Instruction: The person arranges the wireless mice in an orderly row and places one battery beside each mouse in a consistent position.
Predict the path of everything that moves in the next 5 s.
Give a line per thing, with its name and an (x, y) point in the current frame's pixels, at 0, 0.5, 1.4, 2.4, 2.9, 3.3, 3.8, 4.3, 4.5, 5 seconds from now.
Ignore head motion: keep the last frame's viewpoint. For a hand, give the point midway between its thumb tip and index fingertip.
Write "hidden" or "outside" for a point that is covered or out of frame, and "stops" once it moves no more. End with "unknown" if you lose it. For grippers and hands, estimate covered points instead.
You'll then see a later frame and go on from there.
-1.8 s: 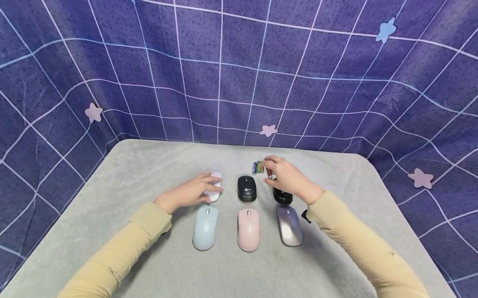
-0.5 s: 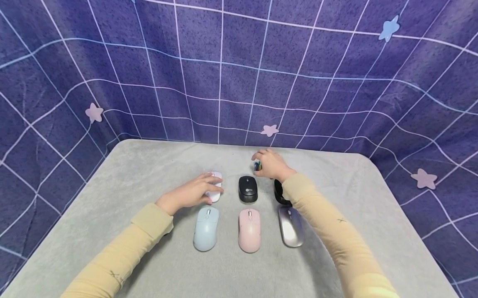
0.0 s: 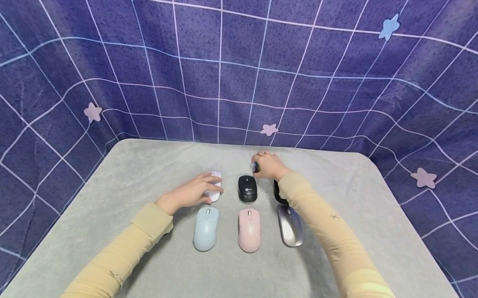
blue battery: (255, 167) (256, 168) (255, 164) (242, 166) (235, 175) (232, 182) (231, 186) stops
right hand: (248, 169) (249, 170) (248, 165) (235, 169) (228, 178) (225, 185) (223, 189) stops

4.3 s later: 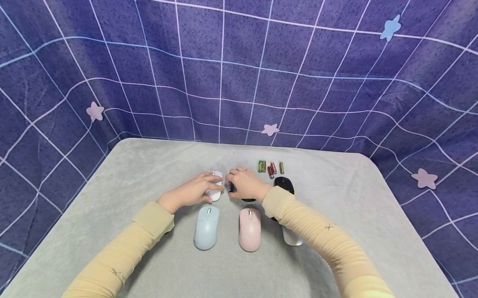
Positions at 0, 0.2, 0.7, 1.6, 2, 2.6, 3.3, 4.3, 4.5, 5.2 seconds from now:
right hand: (224, 190) (224, 190) (224, 189) (233, 179) (239, 174) (247, 169) (252, 166) stops

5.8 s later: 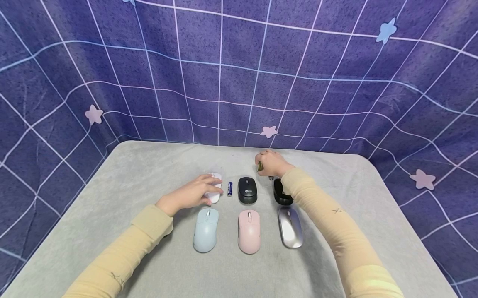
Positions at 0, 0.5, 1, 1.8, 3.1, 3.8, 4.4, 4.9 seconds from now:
green battery: (260, 167) (261, 165) (263, 165) (265, 170) (264, 189) stops
right hand: (254, 168) (254, 167) (255, 167) (258, 173) (257, 193) (257, 195) (258, 192) (258, 188)

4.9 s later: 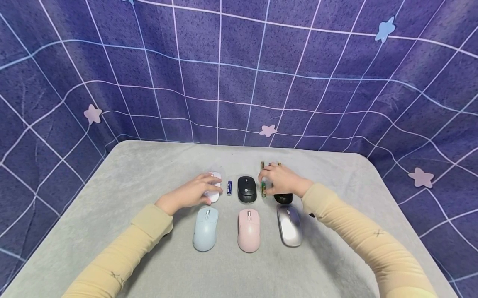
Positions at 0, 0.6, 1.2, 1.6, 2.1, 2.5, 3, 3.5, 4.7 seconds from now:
right hand: (258, 187) (259, 179) (258, 171) (257, 167) (257, 166) (257, 168) (256, 170) (255, 169) (258, 165)

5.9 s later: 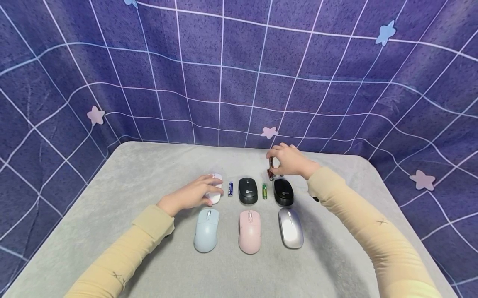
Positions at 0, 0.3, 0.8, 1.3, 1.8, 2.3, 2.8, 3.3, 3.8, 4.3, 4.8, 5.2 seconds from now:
gold battery: (271, 163) (275, 163) (285, 166) (294, 172) (298, 180) (298, 187) (298, 192) stops
right hand: (264, 165) (268, 165) (278, 169) (287, 173) (291, 181) (292, 188) (292, 192) (291, 193) (291, 193) (291, 190) (290, 182) (285, 177)

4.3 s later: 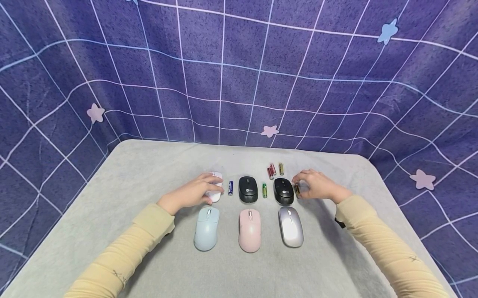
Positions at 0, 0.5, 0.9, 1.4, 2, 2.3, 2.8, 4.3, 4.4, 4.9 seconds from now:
right hand: (291, 189) (290, 181) (286, 176) (281, 172) (278, 168) (277, 168) stops

